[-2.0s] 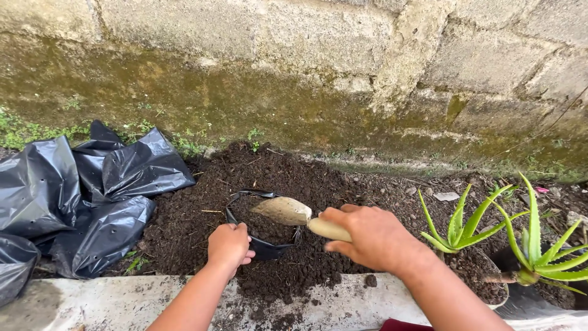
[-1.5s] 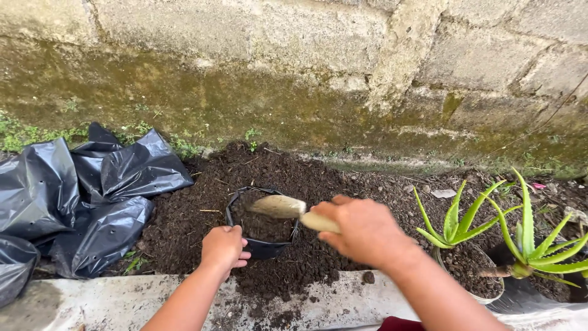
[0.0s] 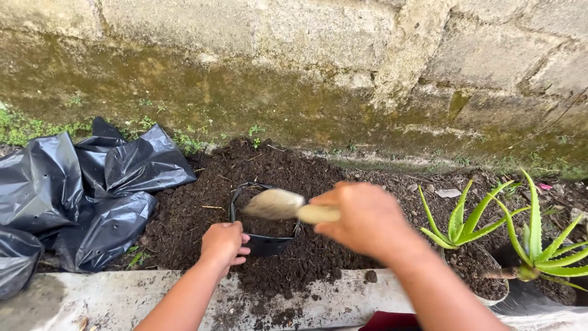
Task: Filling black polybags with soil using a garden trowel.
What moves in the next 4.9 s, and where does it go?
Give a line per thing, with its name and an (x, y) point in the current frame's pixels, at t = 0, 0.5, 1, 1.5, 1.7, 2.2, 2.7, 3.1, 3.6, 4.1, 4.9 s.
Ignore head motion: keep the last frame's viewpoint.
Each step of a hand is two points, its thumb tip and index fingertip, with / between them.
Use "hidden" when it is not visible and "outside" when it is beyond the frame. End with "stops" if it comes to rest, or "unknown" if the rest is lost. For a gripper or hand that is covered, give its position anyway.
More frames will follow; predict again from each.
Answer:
garden trowel with wooden handle: (292, 209) (325, 178) (341, 240) (323, 219) (328, 206) (310, 203) (303, 199) (304, 206) (326, 183) (318, 232) (314, 238)
black polybag full of soil: (266, 219) (263, 219) (265, 219) (267, 218) (266, 218) (266, 218) (266, 216) (265, 219) (264, 218) (267, 221) (280, 228)
left hand: (238, 225)/(244, 230) (238, 225)/(243, 238) (240, 229)/(245, 241) (241, 228)/(245, 240) (241, 226)/(245, 239) (239, 226)/(244, 237) (241, 224)/(245, 235) (241, 225)/(245, 237) (241, 224)/(244, 236) (234, 208)/(221, 210) (249, 214)/(247, 222)
right hand: (318, 234)/(316, 207) (346, 208)/(353, 189) (344, 266)/(346, 257) (332, 235)/(330, 241) (340, 227)/(338, 234) (328, 243)/(335, 220) (330, 242)/(329, 212) (332, 238)/(326, 212) (333, 217)/(346, 207) (323, 246)/(329, 244) (312, 208)/(311, 217)

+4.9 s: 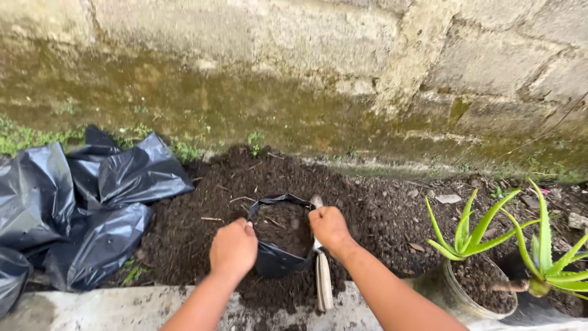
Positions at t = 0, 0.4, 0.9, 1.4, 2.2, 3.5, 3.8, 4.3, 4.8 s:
black polybag full of soil: (281, 234) (281, 243) (272, 230) (201, 280) (202, 283) (83, 303) (49, 318) (58, 302) (58, 302)
black plastic polybag: (11, 279) (11, 279) (11, 279) (11, 279) (11, 279) (11, 279) (11, 279) outside (71, 168)
left hand: (249, 222)/(248, 229) (248, 228)/(243, 236) (230, 219)/(229, 228) (158, 261)/(160, 278) (183, 256)/(190, 245) (44, 297)/(38, 314) outside outside (175, 198)/(173, 192)
right hand: (313, 213)/(312, 222) (311, 223)/(311, 235) (306, 209)/(309, 222) (242, 252)/(247, 266) (238, 258)/(231, 247) (138, 270)/(147, 275) (112, 270)/(133, 279) (202, 229)/(205, 245) (238, 191)/(241, 186)

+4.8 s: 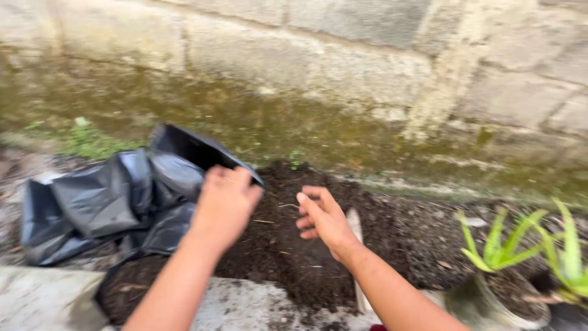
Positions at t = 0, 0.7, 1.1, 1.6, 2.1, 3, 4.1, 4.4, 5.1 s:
garden trowel with wooden handle: (356, 248) (356, 248) (356, 248) (356, 248) (356, 248) (356, 248) (382, 239) (419, 275) (376, 260)
black plastic polybag: (200, 164) (336, 197) (324, 213) (312, 225) (330, 214) (302, 237) (304, 241) (309, 241) (308, 236)
left hand: (252, 198)/(250, 193) (347, 240)/(346, 222) (306, 214)/(293, 210) (272, 200)/(280, 203) (310, 209)/(303, 199) (279, 254)/(274, 215) (290, 245)/(281, 228) (295, 246)/(286, 227) (296, 242)/(285, 224)
right hand: (302, 197)/(302, 194) (363, 213)/(361, 205) (360, 207)/(359, 204) (353, 222)/(347, 224) (372, 193)/(360, 194) (328, 243)/(328, 221) (384, 269)/(392, 264) (409, 298)/(425, 294) (372, 293)/(374, 274)

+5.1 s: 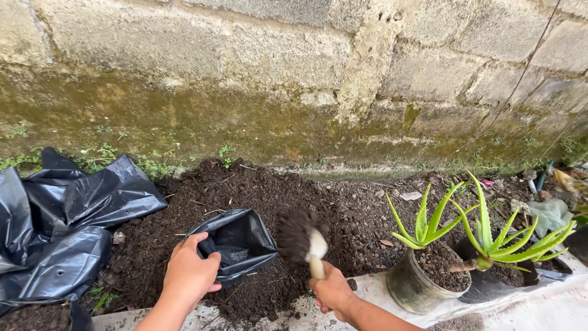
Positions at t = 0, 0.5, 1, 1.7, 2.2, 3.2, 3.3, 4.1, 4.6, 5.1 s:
garden trowel with wooden handle: (313, 251) (304, 242) (304, 240) (343, 260) (354, 245) (293, 241) (292, 240) (271, 258) (282, 263) outside
black plastic polybag: (233, 245) (227, 242) (223, 243) (223, 245) (222, 247) (219, 246) (218, 246) (196, 236) (191, 230) (187, 230)
left hand: (217, 255)/(205, 236) (208, 251)/(197, 235) (204, 253)/(193, 235) (206, 256)/(194, 235) (205, 257)/(193, 236) (202, 257)/(190, 235) (200, 257)/(188, 236) (181, 250)/(165, 230) (175, 247)/(157, 226) (170, 248)/(151, 225)
right hand: (312, 286)/(315, 265) (329, 285)/(313, 249) (321, 284)/(322, 245) (345, 291)/(349, 271) (349, 273)/(363, 256) (323, 285)/(306, 247) (314, 284)/(309, 245) (302, 301)/(291, 262) (313, 292)/(312, 276) outside

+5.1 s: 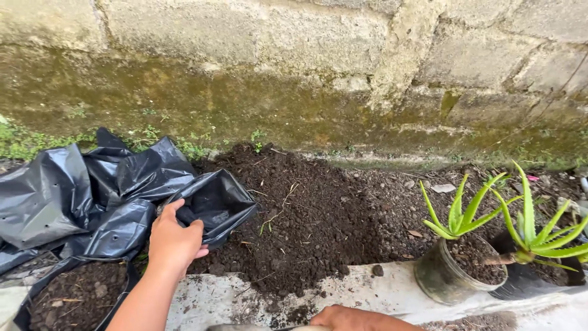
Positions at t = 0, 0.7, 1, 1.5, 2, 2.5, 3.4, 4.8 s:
garden trowel with wooden handle: (271, 328) (300, 252) (305, 238) (324, 312) (321, 254) (322, 242) (276, 245) hidden
black plastic polybag: (214, 207) (212, 212) (215, 213) (226, 224) (232, 241) (251, 255) stops
left hand: (199, 223)/(181, 201) (196, 227)/(180, 205) (199, 229)/(184, 206) (207, 237)/(196, 211) (216, 249)/(205, 223) (241, 261)/(227, 232) (238, 260)/(225, 224) (238, 262)/(221, 228)
right hand: outside/(310, 324) (325, 256)/(338, 270) (329, 245)/(333, 264) (356, 308)/(361, 306) (345, 263)/(353, 252) (347, 252)/(356, 237) (302, 256)/(298, 240) unknown

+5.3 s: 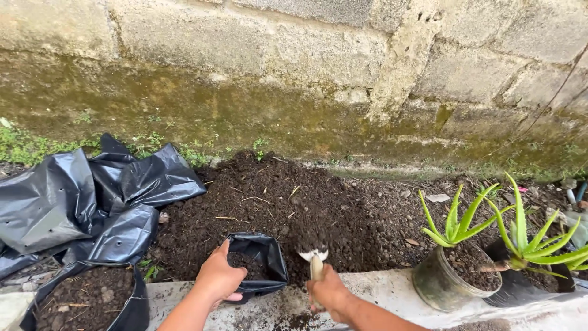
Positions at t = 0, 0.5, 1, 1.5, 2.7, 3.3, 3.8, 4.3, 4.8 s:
garden trowel with wooden handle: (314, 257) (302, 231) (281, 269) (260, 274) (311, 227) (287, 238) (286, 232) (294, 223) (265, 271)
black plastic polybag: (254, 266) (247, 265) (242, 266) (237, 272) (234, 279) (233, 273) (234, 276) (231, 275) (231, 272)
left hand: (244, 273)/(226, 239) (240, 270)/(219, 236) (237, 275)/(218, 235) (221, 285)/(204, 242) (229, 277)/(243, 256) (234, 280)/(247, 264) (217, 262)/(237, 235) (211, 273)/(213, 256) (205, 297)/(194, 253)
right hand: (307, 285)/(316, 271) (316, 264)/(314, 246) (313, 277)/(298, 269) (301, 284)/(278, 263) (337, 246)/(332, 232) (299, 256)/(298, 249) (299, 245)/(299, 238) (323, 237)/(315, 227) (299, 271)/(286, 266)

